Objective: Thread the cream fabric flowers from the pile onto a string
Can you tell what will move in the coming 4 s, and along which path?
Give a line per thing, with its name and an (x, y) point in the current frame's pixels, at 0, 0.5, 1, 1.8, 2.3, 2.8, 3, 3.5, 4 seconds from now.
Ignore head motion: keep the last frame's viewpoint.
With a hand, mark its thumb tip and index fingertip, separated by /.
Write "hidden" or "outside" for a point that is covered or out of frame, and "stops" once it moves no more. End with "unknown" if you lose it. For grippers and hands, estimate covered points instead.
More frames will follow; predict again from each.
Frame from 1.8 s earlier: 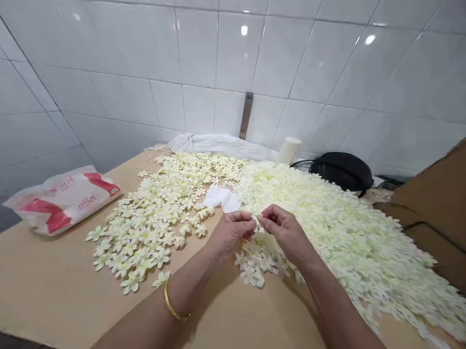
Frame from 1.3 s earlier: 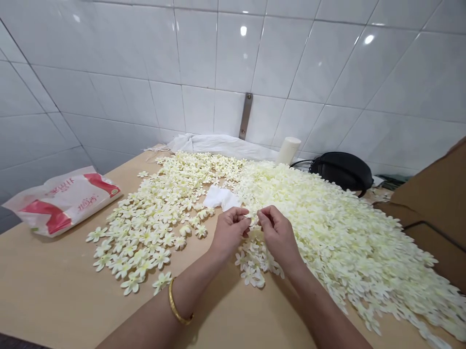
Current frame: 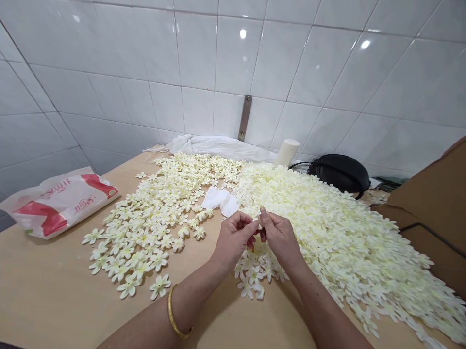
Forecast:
cream fabric flower stack: (258, 224) (254, 219) (249, 222) (254, 223) (256, 224) (261, 223) (259, 221) (252, 221) (251, 222)
left hand: (261, 221)/(254, 227) (259, 222)/(253, 220) (256, 221)/(252, 225) (255, 214)/(253, 225) (259, 225)/(252, 224) (264, 224)/(256, 225) (261, 222)/(253, 223) (256, 221)/(253, 223) (252, 217)/(249, 222)
right hand: (259, 209)/(264, 234) (260, 210)/(251, 220) (268, 209)/(270, 215) (255, 218)/(258, 225) (258, 215)/(261, 227) (259, 212)/(263, 229) (261, 210)/(265, 228) (257, 223)/(251, 228) (256, 221)/(254, 224)

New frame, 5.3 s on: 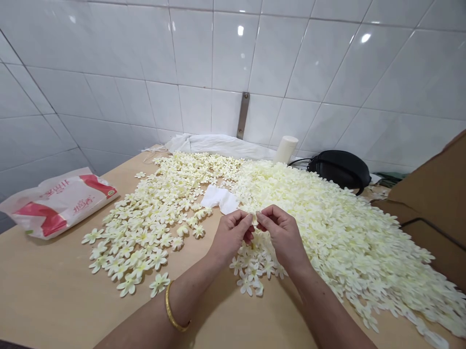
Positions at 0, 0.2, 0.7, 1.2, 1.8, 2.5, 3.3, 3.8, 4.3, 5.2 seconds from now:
left hand: (258, 215)/(254, 226) (255, 213)/(250, 224) (249, 209)/(247, 225) (255, 214)/(248, 225) (254, 213)/(250, 223) (254, 216)/(247, 227) (255, 214)/(247, 227) (253, 213)/(244, 226) (256, 217)/(248, 225) (252, 211)/(248, 228)
right hand: (257, 213)/(260, 223) (256, 212)/(261, 222) (253, 219)/(248, 224) (259, 218)/(254, 229) (258, 220)/(253, 230) (261, 218)/(260, 222) (257, 220)/(256, 227) (259, 219)/(258, 220) (259, 219)/(256, 226) (253, 221)/(251, 226)

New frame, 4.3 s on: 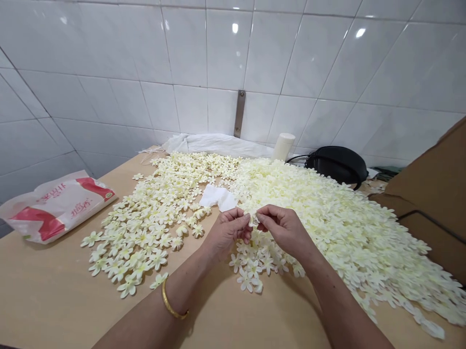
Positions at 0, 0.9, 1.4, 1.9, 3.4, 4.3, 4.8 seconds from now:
left hand: (254, 215)/(247, 223) (250, 209)/(246, 226) (254, 212)/(251, 222) (248, 209)/(245, 225) (268, 226)/(257, 233) (257, 221)/(252, 228) (263, 223)/(256, 224)
right hand: (257, 216)/(255, 224) (251, 219)/(249, 224) (252, 216)/(250, 222) (249, 215)/(250, 224) (257, 209)/(265, 224) (255, 217)/(256, 223) (257, 205)/(264, 227)

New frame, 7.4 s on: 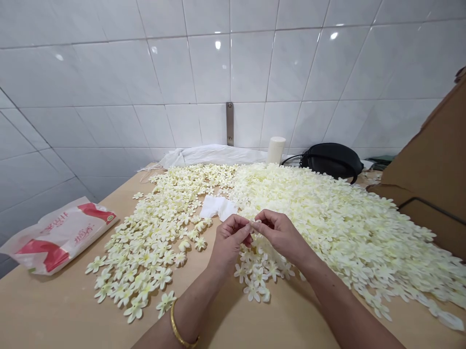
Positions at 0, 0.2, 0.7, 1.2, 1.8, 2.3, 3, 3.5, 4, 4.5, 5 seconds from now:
right hand: (252, 223)/(255, 230) (256, 216)/(263, 230) (255, 212)/(265, 233) (273, 208)/(269, 202) (254, 218)/(260, 233) (254, 214)/(264, 236) (255, 217)/(256, 225) (252, 221)/(252, 228) (269, 212)/(265, 213) (254, 217)/(261, 228) (255, 215)/(260, 231)

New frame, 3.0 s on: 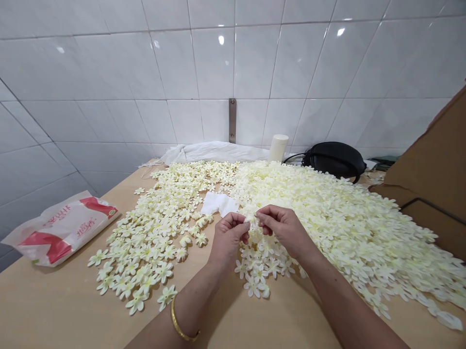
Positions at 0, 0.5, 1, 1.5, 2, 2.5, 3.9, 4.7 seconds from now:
left hand: (253, 223)/(245, 224) (256, 223)/(250, 223) (254, 221)/(249, 225) (257, 223)/(254, 222) (254, 221)/(249, 226) (249, 222)/(245, 225) (253, 223)/(252, 227) (207, 224)/(213, 225)
right hand: (257, 214)/(258, 222) (254, 218)/(253, 225) (270, 210)/(267, 211) (256, 214)/(262, 225) (257, 212)/(261, 228) (260, 214)/(259, 220) (265, 210)/(265, 212) (262, 214)/(261, 222)

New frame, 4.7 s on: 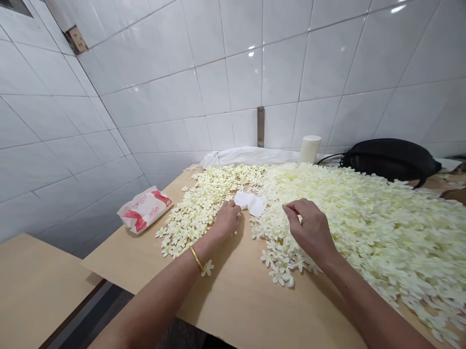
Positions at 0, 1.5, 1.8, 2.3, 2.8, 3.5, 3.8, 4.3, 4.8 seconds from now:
cream fabric flower stack: hidden (280, 210) (278, 211) (279, 207) (275, 209) (277, 207) (280, 206) (270, 208) (274, 207)
left hand: (237, 216)/(242, 219) (281, 208)/(277, 211) (278, 211)/(273, 219) (280, 208)/(275, 214) (278, 209)/(270, 210) (279, 207)/(279, 205) (280, 209)/(280, 209) (272, 201)/(269, 207) (274, 199)/(275, 212)
right hand: (286, 208)/(286, 216) (283, 207)/(280, 211) (286, 214)/(279, 219) (281, 209)/(280, 208) (284, 214)/(275, 210) (284, 210)/(277, 213) (290, 213)/(279, 209) (280, 215)/(271, 207) (285, 213)/(274, 212)

